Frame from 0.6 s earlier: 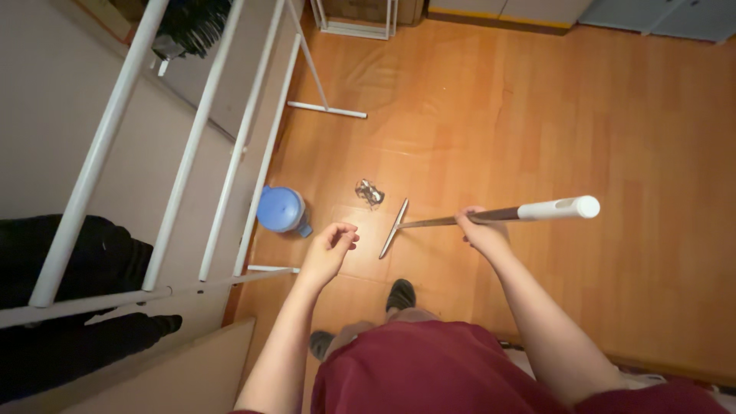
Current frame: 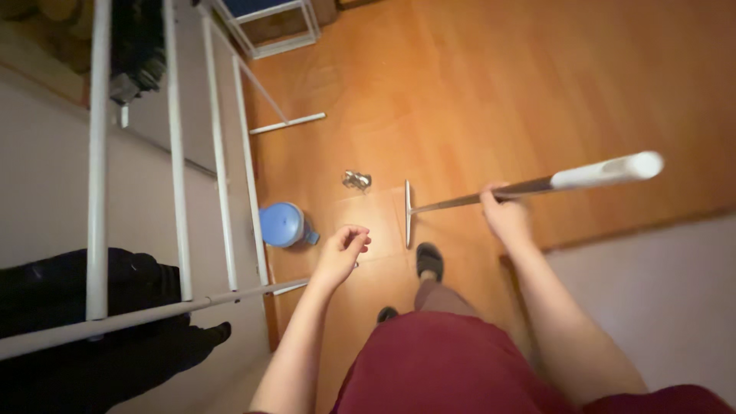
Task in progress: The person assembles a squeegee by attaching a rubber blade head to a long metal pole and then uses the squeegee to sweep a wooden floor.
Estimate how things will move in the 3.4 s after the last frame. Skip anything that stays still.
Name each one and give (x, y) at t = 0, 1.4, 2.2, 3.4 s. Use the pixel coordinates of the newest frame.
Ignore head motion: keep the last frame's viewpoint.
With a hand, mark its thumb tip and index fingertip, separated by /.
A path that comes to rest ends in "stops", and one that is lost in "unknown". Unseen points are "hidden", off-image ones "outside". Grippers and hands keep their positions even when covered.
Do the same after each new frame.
long-handled squeegee with white grip: (520, 189) (732, 293) (735, 305) outside
left hand: (362, 237)/(365, 236) (546, 317)/(542, 312) (518, 335)/(515, 330) outside
right hand: (485, 187)/(487, 189) (679, 293)/(679, 291) (592, 311)/(588, 315) outside

